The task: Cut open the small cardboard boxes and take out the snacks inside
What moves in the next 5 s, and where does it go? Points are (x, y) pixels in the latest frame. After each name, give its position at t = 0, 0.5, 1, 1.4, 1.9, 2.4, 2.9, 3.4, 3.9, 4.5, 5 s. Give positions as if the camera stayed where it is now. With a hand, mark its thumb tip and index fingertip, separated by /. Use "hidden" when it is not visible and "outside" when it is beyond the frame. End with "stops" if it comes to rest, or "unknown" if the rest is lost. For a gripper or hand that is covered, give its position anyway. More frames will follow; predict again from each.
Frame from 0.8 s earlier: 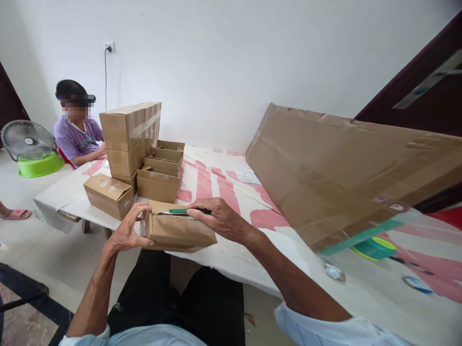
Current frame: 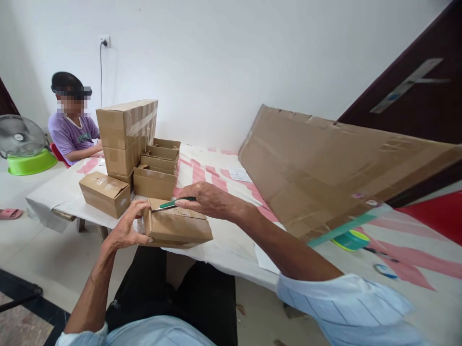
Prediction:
small cardboard box: (178, 226) (170, 224) (166, 220) (165, 219) (167, 219) (171, 227) (173, 223) (180, 219) stops
green utility knife: (175, 203) (214, 210) (214, 228) (230, 237) stops
red snack packet: hidden hidden hidden (170, 222) (170, 222) (170, 222) (169, 221) (186, 195) (187, 156) (177, 181) (187, 142)
left hand: (151, 240)/(153, 208) (142, 241)/(145, 209) (139, 234)/(143, 195) (138, 228)/(141, 195) (149, 232)/(144, 195) (148, 247)/(143, 201) (149, 234)/(145, 197) (156, 222)/(152, 191) (162, 168)/(161, 168) (162, 183)/(154, 187) (161, 154)/(156, 152)
right hand: (175, 203)/(177, 209) (216, 208)/(219, 213) (214, 219)/(211, 219) (193, 230)/(189, 236) (180, 222)/(180, 226) (196, 220)/(195, 224) (180, 225)/(180, 226) (203, 186)/(207, 196) (216, 164)/(201, 160) (182, 175)/(187, 184) (203, 146)/(204, 153)

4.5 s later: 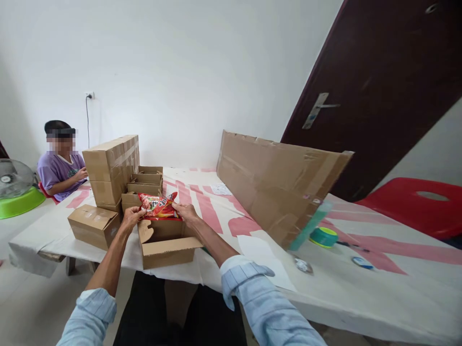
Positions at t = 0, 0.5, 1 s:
red snack packet: (159, 207) (158, 176) (160, 170)
left hand: (150, 210)/(143, 214) (144, 185)/(141, 183) (146, 181)/(141, 175)
right hand: (167, 200)/(173, 208) (177, 175)/(180, 179) (177, 170)/(184, 176)

